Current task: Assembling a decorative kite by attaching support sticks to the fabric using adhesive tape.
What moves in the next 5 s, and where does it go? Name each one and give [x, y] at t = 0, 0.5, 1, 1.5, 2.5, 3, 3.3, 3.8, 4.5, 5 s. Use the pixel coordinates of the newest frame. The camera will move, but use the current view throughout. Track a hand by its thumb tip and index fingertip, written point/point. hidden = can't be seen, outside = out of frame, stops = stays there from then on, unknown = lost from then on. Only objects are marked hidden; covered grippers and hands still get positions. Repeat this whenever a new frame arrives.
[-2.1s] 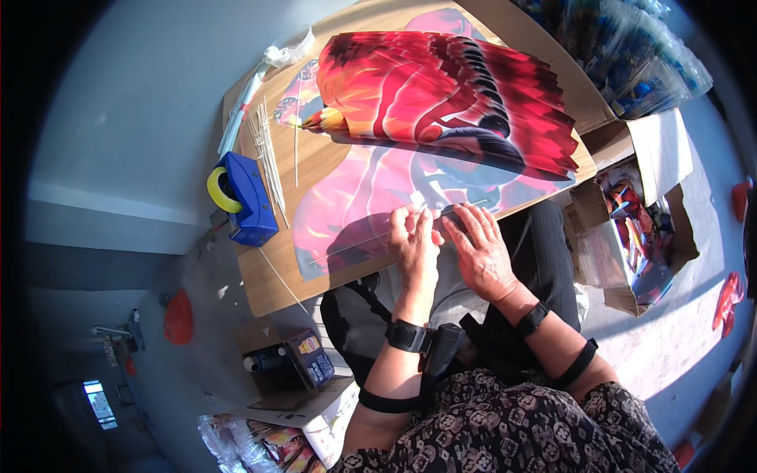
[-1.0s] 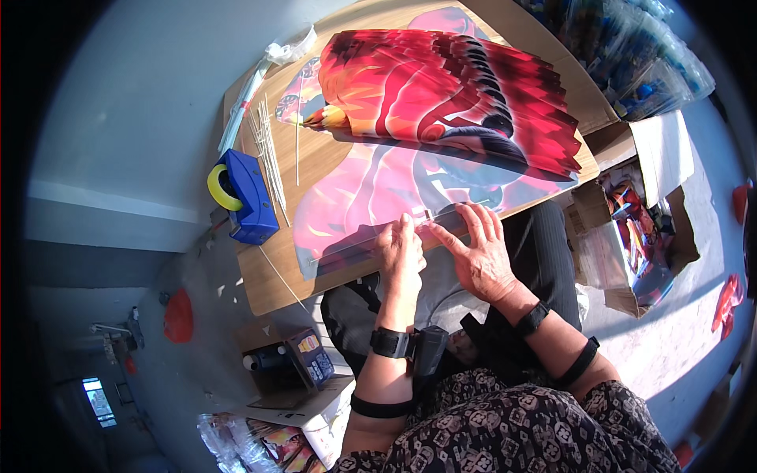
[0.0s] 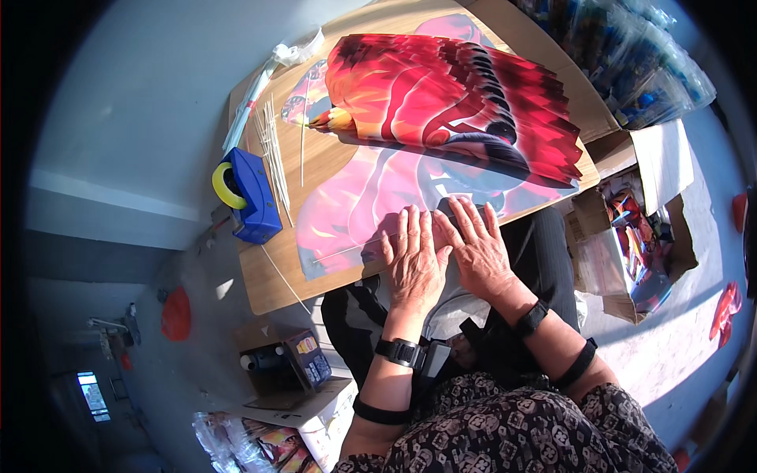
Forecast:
bird-print kite sheet: [400, 189] [404, 199] [403, 202] [401, 196] [426, 97] [428, 96] [430, 96] [436, 99] stops
short bamboo support stick: [355, 247] [355, 247] [347, 232] [346, 229] hidden hidden hidden hidden hidden hidden
short bamboo support stick: hidden hidden hidden hidden hidden [275, 149] [279, 148] [388, 229] [386, 236] [394, 237]
left hand: [446, 247]/[425, 210] [337, 271]/[312, 257] [327, 269]/[315, 260] [299, 239]/[299, 241] [291, 191]/[288, 194] [289, 189]/[289, 192] [294, 197]/[290, 196] [327, 265]/[326, 262] [331, 261]/[331, 256] [375, 270]/[346, 250]
right hand: [456, 252]/[440, 212] [453, 232]/[450, 213] [450, 213]/[443, 201] [446, 214]/[442, 201] [485, 112]/[498, 114] [486, 119]/[491, 109] [489, 119]/[492, 100] [456, 206]/[452, 196] [450, 218]/[452, 209] [458, 217]/[460, 213]

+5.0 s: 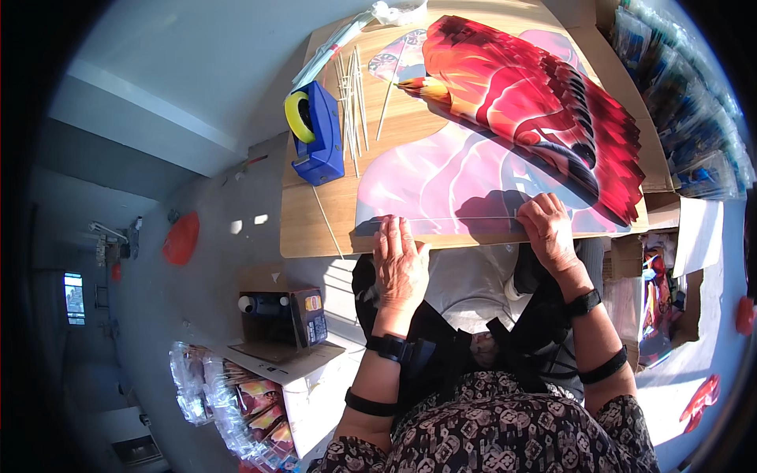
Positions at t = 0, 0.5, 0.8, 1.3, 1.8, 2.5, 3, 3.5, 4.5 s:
long thin bamboo stick: [328, 222] [328, 222] [328, 222] [328, 222] [328, 222] [328, 222] [328, 222] [328, 222] [360, 239]
short bamboo support stick: [455, 219] [454, 218] [452, 217] [456, 218] [462, 218] [470, 216] [470, 217] [454, 218] [396, 226]
left hand: [424, 246]/[403, 218] [428, 246]/[403, 215] [424, 247]/[399, 217] [423, 247]/[400, 217] [420, 249]/[396, 218] [416, 245]/[396, 218] [419, 247]/[399, 217] [392, 250]/[368, 230] [377, 251]/[382, 264]
right hand: [521, 219]/[525, 216] [522, 219]/[525, 214] [517, 220]/[520, 215] [513, 220]/[515, 216] [507, 221]/[512, 215] [508, 223]/[510, 216] [512, 223]/[514, 215] [520, 224]/[521, 211] [385, 260]/[391, 260]

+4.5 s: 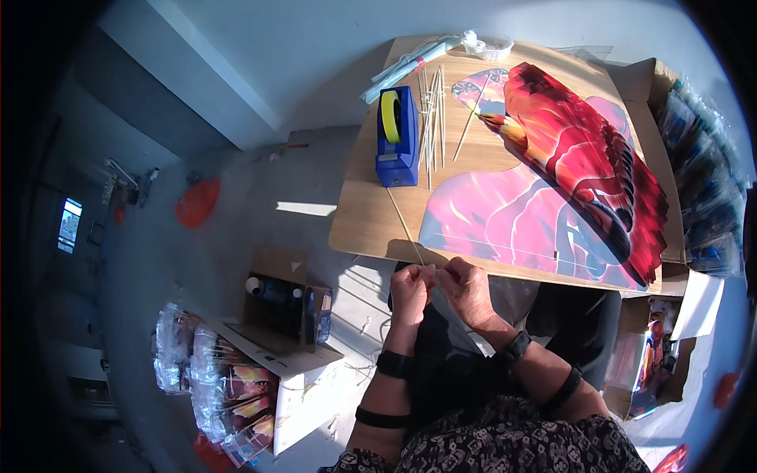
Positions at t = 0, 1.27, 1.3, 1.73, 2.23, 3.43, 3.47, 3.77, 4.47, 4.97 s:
long thin bamboo stick: [415, 248] [412, 265] [410, 266] [408, 264] [400, 238] stops
long strip of clear tape: hidden [396, 152] [395, 152] [397, 248] [398, 265] [394, 269] [394, 269] [396, 275] [516, 274] [522, 253]
left hand: [431, 264]/[431, 277] [397, 140]/[395, 147] [392, 141]/[390, 148] [400, 318]/[398, 326] [402, 360]/[400, 362] [390, 373]/[389, 375] [392, 372]/[391, 375] [394, 378]/[392, 378] [401, 285]/[400, 278] [417, 230]/[413, 231]
right hand: [440, 273]/[444, 275] [413, 297]/[413, 304] [410, 299]/[410, 306] [409, 291]/[412, 299] [400, 241]/[405, 244] [401, 180]/[405, 187] [402, 178]/[408, 185] [397, 183]/[399, 185] [607, 260]/[613, 265] [595, 274]/[600, 276]

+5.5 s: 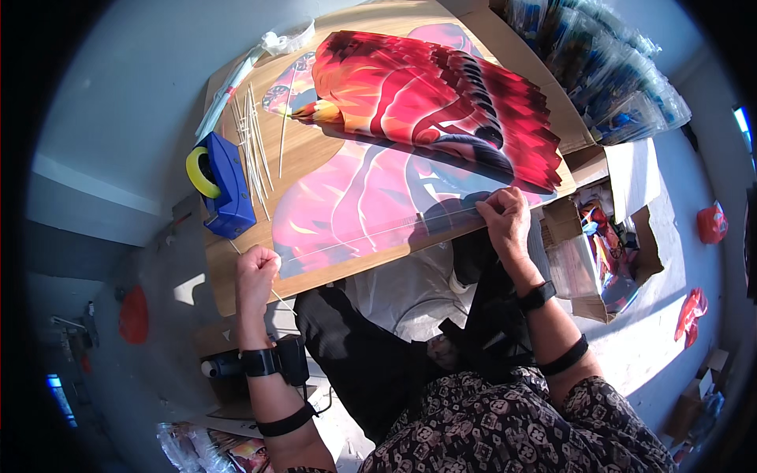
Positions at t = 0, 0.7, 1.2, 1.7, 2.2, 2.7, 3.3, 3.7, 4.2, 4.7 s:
small piece of clear tape: hidden hidden hidden hidden hidden hidden [212, 219] [224, 234] [212, 217] [219, 230]
left hand: [277, 261]/[277, 262] [284, 259]/[282, 260] [286, 256]/[284, 256] [286, 256]/[274, 257] [367, 271]/[339, 235] [258, 260]/[237, 250] [208, 211]/[208, 215] [218, 228]/[220, 232] [205, 214]/[193, 213] [210, 227]/[199, 226]
right hand: [479, 206]/[489, 209] [480, 205]/[492, 207] [480, 204]/[492, 207] [482, 203]/[497, 205] [438, 260]/[436, 210] [493, 227]/[494, 189] [452, 189]/[460, 176] stops

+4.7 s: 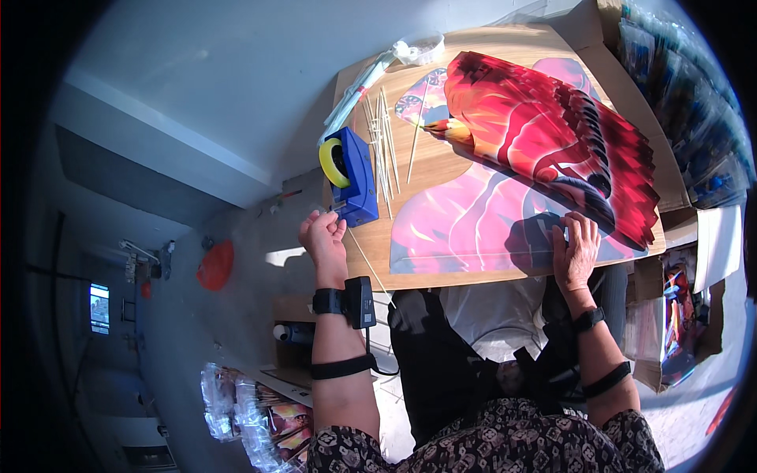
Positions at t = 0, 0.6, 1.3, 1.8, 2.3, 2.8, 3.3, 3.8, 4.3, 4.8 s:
short bamboo support stick: [465, 257] [465, 257] [465, 257] [465, 257] [467, 258] [471, 259] [480, 258] [501, 260] [501, 260] [464, 254]
small piece of clear tape: [336, 218] [444, 243] [520, 239] [519, 235] hidden hidden hidden hidden hidden hidden
left hand: [328, 213]/[317, 209] [441, 242]/[435, 235] [520, 241]/[518, 236] [523, 242]/[518, 238] [502, 241]/[505, 244] [494, 243]/[507, 256] [498, 246]/[504, 254] [512, 274]/[511, 245] [462, 286]/[442, 251] [392, 280]/[377, 261]
right hand: [555, 229]/[564, 220] [562, 251]/[565, 239] [548, 287]/[549, 260] [542, 287]/[543, 260] [529, 294]/[541, 250] [538, 290]/[537, 257] [532, 293]/[523, 261] [533, 288]/[532, 251] [535, 274]/[531, 244] [516, 249]/[513, 236]

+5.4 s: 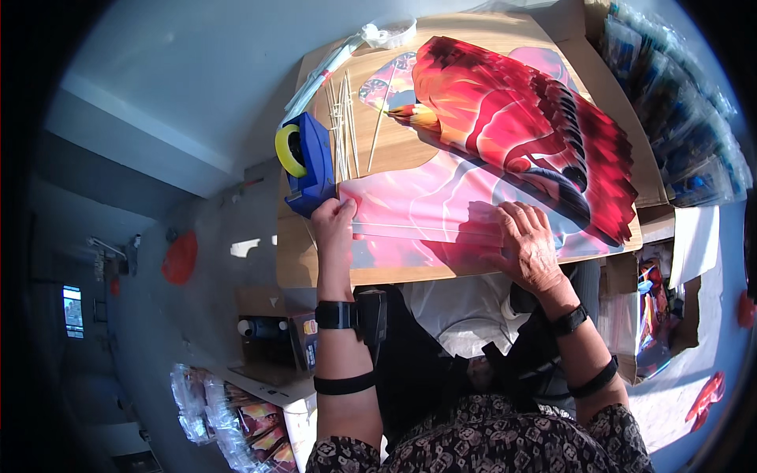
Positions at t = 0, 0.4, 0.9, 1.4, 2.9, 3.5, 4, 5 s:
bird-print kite sheet: [455, 207] [491, 110] [506, 117] [510, 122] stops
short bamboo support stick: hidden hidden hidden [402, 179] [443, 248] stops
left hand: [350, 198]/[352, 207] [352, 168]/[349, 170] [349, 169]/[345, 171] [370, 218]/[366, 212] [417, 274]/[390, 248] [410, 274]/[385, 247] [409, 275]/[384, 248] unknown
right hand: [499, 237]/[499, 217] [551, 170]/[560, 178] [561, 151]/[569, 155] [542, 174]/[549, 150] [507, 246]/[509, 242] [509, 245]/[510, 240] [494, 252]/[495, 236] [502, 272]/[505, 245]

